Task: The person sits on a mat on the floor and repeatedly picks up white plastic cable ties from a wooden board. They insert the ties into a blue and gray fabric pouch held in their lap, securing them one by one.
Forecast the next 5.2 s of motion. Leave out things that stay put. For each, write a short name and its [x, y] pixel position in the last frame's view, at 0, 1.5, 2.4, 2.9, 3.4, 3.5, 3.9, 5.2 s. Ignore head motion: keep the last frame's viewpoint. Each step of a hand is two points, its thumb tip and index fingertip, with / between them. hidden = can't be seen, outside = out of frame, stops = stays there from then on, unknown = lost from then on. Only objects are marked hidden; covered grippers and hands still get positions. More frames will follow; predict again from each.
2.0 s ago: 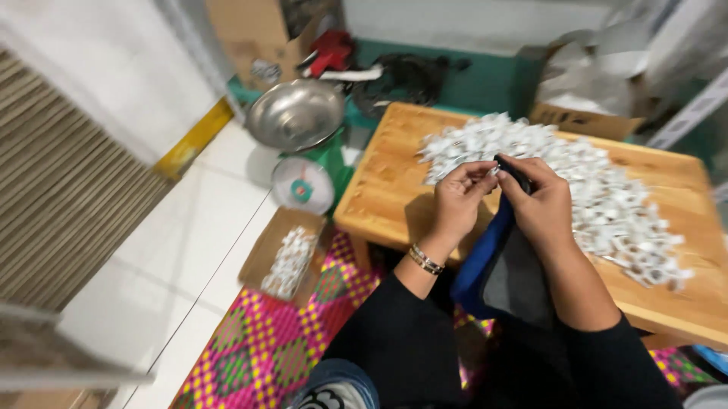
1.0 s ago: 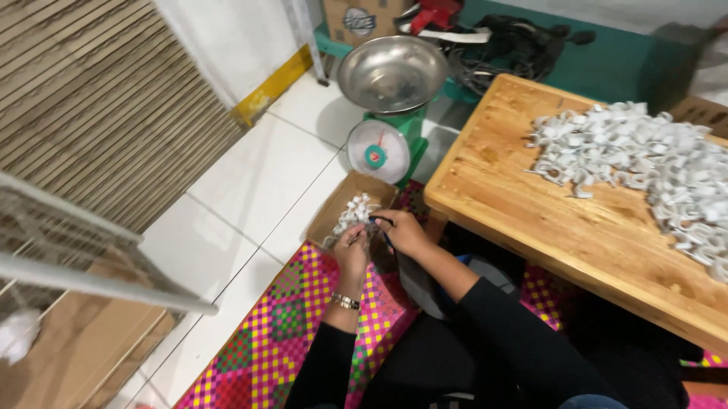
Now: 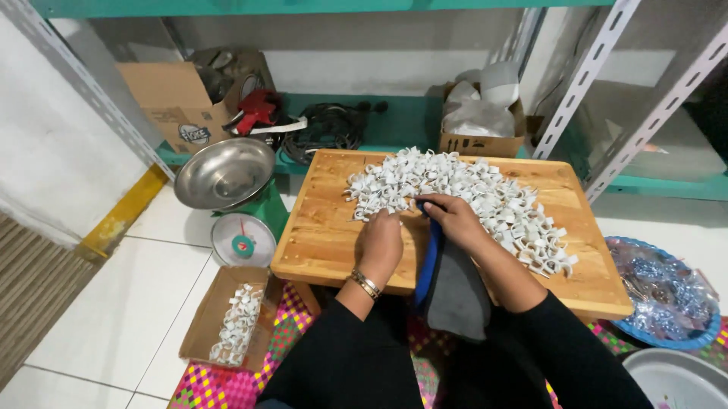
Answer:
blue and gray cloth: [452, 278] [449, 259] stops
left hand: [392, 228]/[396, 223] [440, 163]/[446, 168] [445, 165]/[448, 170] [450, 169]/[453, 164] [442, 170]/[449, 166] [444, 171]/[449, 167] [444, 171]/[451, 166] [451, 168]/[452, 163]
right hand: [425, 207]/[415, 199] [449, 166]/[445, 156] [461, 159]/[452, 156] [461, 158]/[455, 154] [450, 165]/[446, 156] [455, 162]/[448, 156] stops

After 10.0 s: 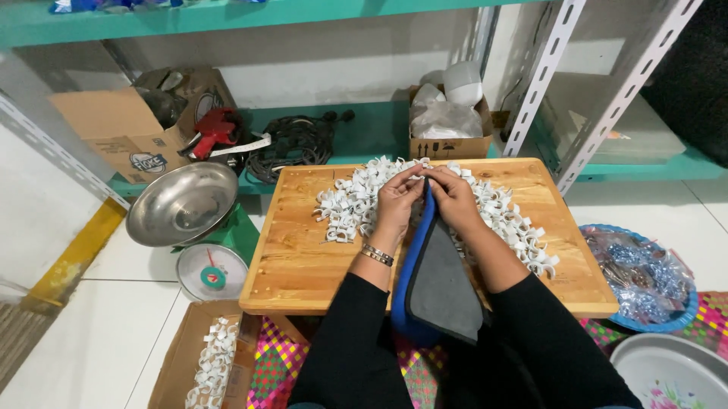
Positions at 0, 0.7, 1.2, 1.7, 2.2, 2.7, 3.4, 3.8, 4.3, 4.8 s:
left hand: [426, 180]/[418, 164] [404, 171]/[407, 168] [414, 175]/[416, 172] [422, 175]/[421, 172] [423, 178]/[424, 174] [423, 178]/[424, 175] [420, 177]/[421, 173] stops
right hand: [428, 182]/[419, 173] [418, 191]/[414, 175] [431, 175]/[432, 178] [413, 188]/[414, 181] [415, 191]/[422, 188] [416, 189]/[424, 187] [415, 191]/[424, 186] [414, 191]/[423, 188] [411, 194]/[414, 191] [411, 195]/[418, 192]

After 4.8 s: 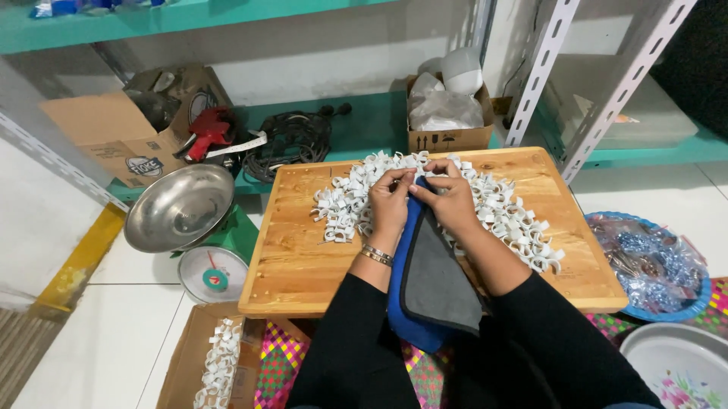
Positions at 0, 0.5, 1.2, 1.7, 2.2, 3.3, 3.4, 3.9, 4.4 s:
white plastic cable clip: [415, 176] [410, 174] [410, 171] [407, 178] [407, 181] [395, 181] [398, 179] [398, 181] [402, 177]
left hand: [412, 172]/[414, 168] [408, 171]/[408, 166] [405, 170]/[405, 167] [400, 169]/[402, 165] [398, 170]/[402, 169] [387, 172]/[392, 175] [395, 173]/[400, 177] [390, 172]/[394, 174] [399, 171]/[402, 173]
right hand: [407, 189]/[414, 186] [406, 191]/[413, 183] [436, 164]/[422, 164] [416, 182]/[418, 179] [419, 186]/[413, 176] [403, 193]/[400, 180] [407, 187]/[402, 174] [407, 185]/[400, 176] [412, 180]/[407, 174]

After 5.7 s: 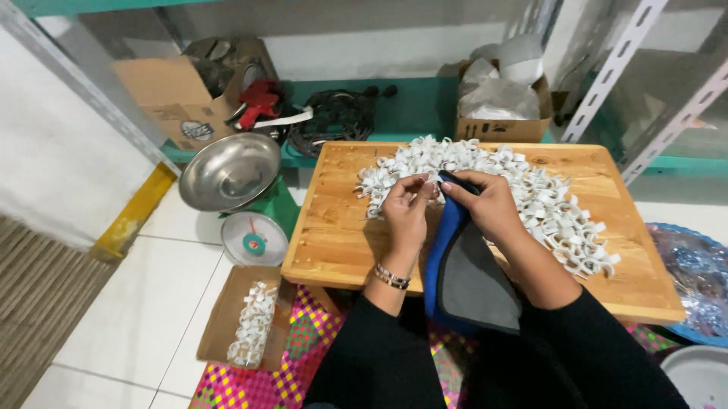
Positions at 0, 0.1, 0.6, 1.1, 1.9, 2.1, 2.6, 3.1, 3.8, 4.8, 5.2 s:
blue and gray cloth: [469, 267] [461, 277] [322, 346] [315, 355] [467, 271] [488, 271] [493, 252] [487, 253] [483, 257] stops
white plastic cable clip: [433, 180] [408, 197] [259, 303] [244, 320] hidden hidden hidden hidden hidden hidden hidden
left hand: [430, 182]/[426, 176] [408, 201]/[399, 192] [254, 308]/[245, 300] [245, 321]/[241, 315] [444, 204]/[451, 196] [442, 204]/[441, 196] [468, 157]/[461, 156] [469, 145]/[468, 141] [463, 146]/[463, 149] [465, 144]/[468, 153] [465, 141]/[468, 156]
right hand: [442, 189]/[444, 180] [417, 208]/[421, 197] [265, 309]/[265, 299] [260, 319]/[259, 314] [462, 189]/[462, 186] [466, 177]/[467, 175] [485, 163]/[482, 152] [488, 165]/[478, 145] [480, 168]/[469, 148] stops

